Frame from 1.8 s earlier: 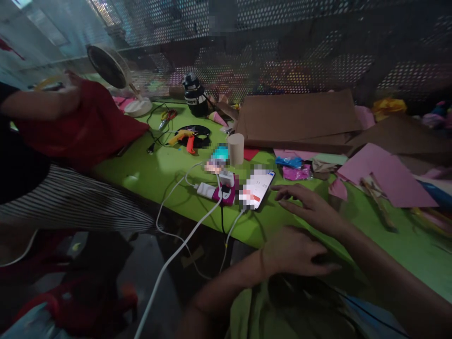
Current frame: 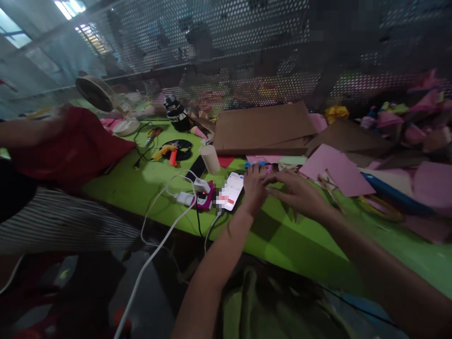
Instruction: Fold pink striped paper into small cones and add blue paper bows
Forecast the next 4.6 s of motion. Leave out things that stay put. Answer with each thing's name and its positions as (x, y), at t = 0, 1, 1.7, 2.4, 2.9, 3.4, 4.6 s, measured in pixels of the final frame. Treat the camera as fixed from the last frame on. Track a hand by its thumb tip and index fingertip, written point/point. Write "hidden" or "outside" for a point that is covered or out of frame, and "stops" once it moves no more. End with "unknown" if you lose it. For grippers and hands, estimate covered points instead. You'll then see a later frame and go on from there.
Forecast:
blue ribbon bundle: (253, 165) (253, 165) (253, 165) (253, 165) (253, 165) (253, 165) (294, 162)
shiny magenta ribbon bundle: (269, 170) (266, 169) (298, 165) (295, 169) (293, 170) (291, 170) (276, 172)
left hand: (263, 176)/(266, 168) (260, 173)/(263, 169) (293, 168)/(292, 160) (297, 172)/(289, 167) (296, 173)/(287, 165) (288, 169)/(281, 163) (285, 170)/(282, 162)
right hand: (267, 188)/(261, 187) (300, 167)/(296, 168) (306, 160)/(304, 164) (302, 170)/(301, 172) (302, 170)/(307, 168) (302, 168)/(296, 163) (296, 166)/(293, 159)

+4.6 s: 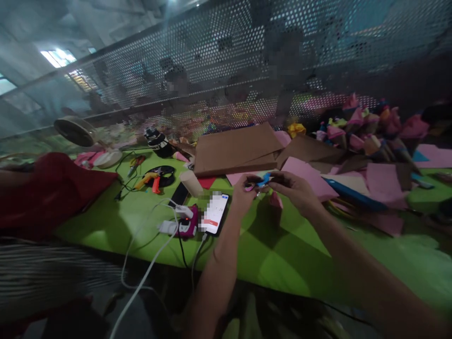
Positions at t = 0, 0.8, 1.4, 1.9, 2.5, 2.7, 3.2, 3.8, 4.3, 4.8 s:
blue ribbon bundle: (264, 181) (271, 184) (265, 186) (267, 185) (265, 183) (264, 183) (262, 182) (249, 184) (237, 185) (237, 185)
left hand: (262, 187)/(258, 179) (273, 192)/(266, 184) (265, 185)/(264, 183) (267, 185)/(267, 182) (267, 185)/(265, 183) (267, 186)/(266, 182) (267, 185)/(265, 184) (255, 184)/(256, 178) (271, 185)/(269, 185) (268, 181)/(266, 185)
right hand: (267, 184)/(266, 177) (267, 182)/(273, 185) (269, 184)/(268, 176) (268, 185)/(270, 184) (271, 182)/(270, 179) (269, 184)/(271, 181) (269, 182)/(270, 183) (275, 179)/(274, 180) (269, 185)/(267, 185) (266, 185)/(266, 183)

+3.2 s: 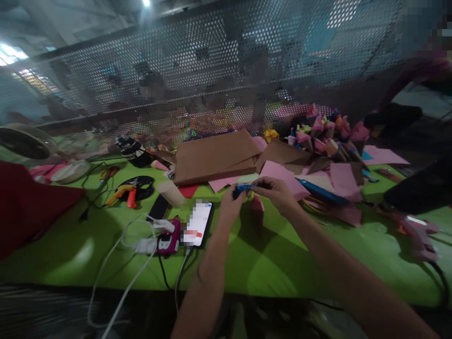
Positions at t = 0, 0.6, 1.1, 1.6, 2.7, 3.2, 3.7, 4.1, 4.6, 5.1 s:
pink striped paper cone: (257, 208) (257, 208) (257, 208) (257, 208) (257, 208) (257, 208) (257, 208) (257, 208) (256, 205) (251, 196)
blue ribbon bundle: (243, 188) (231, 191) (219, 193) stops
shiny magenta ribbon bundle: hidden (237, 196) (224, 200) stops
left hand: (248, 191)/(246, 189) (238, 190)/(238, 184) (251, 190)/(250, 191) (249, 187)/(248, 191) unknown
right hand: (249, 188)/(250, 188) (255, 185)/(254, 185) (250, 191)/(248, 190) (247, 191)/(247, 189) (250, 194)/(247, 190) (250, 194)/(249, 191) (249, 189)/(251, 192) (255, 183)/(254, 185) (257, 183)/(260, 181) (265, 176)/(265, 175)

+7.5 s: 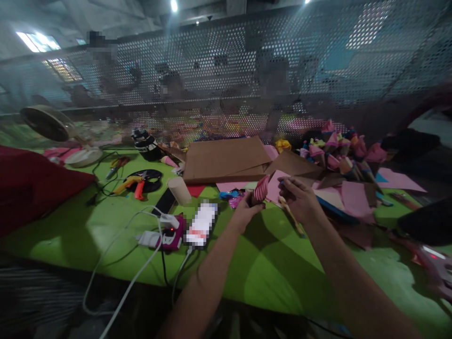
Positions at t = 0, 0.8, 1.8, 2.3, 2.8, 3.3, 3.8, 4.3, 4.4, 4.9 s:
pink striped paper cone: (261, 191) (262, 193) (262, 194) (265, 196) stops
left hand: (269, 207)/(261, 193) (269, 208)/(262, 193) (270, 208)/(263, 195) (273, 211)/(265, 196) (275, 209)/(271, 195) (275, 208)/(271, 194) (275, 209)/(270, 194) (276, 209)/(271, 195) (276, 209)/(272, 195) (272, 207)/(266, 193)

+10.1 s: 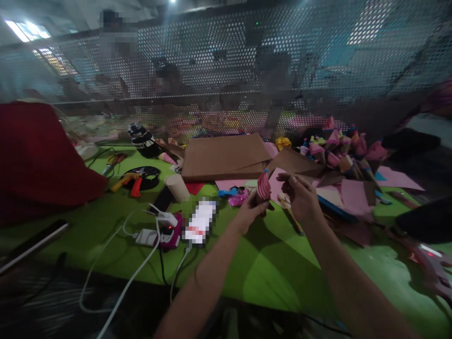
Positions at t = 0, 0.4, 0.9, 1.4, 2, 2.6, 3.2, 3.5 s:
pink striped paper cone: (263, 188) (261, 185) (264, 189) (270, 211) (277, 216) (277, 216) hidden hidden
blue ribbon bundle: (228, 192) (228, 192) (228, 192) (228, 192) (235, 193) (252, 186) (263, 200) (265, 203)
left hand: (273, 203)/(268, 193) (268, 201)/(266, 194) (270, 203)/(266, 195) (273, 225)/(268, 211) (229, 196)/(230, 190) (249, 189)/(249, 184) (261, 199)/(259, 193) (263, 199)/(263, 198)
right hand: (287, 177)/(282, 178) (284, 179)/(280, 180) (291, 177)/(290, 180) (299, 218)/(297, 214) (313, 231)/(311, 223) (289, 211)/(288, 203) (266, 199)/(268, 200) (269, 202)/(269, 202)

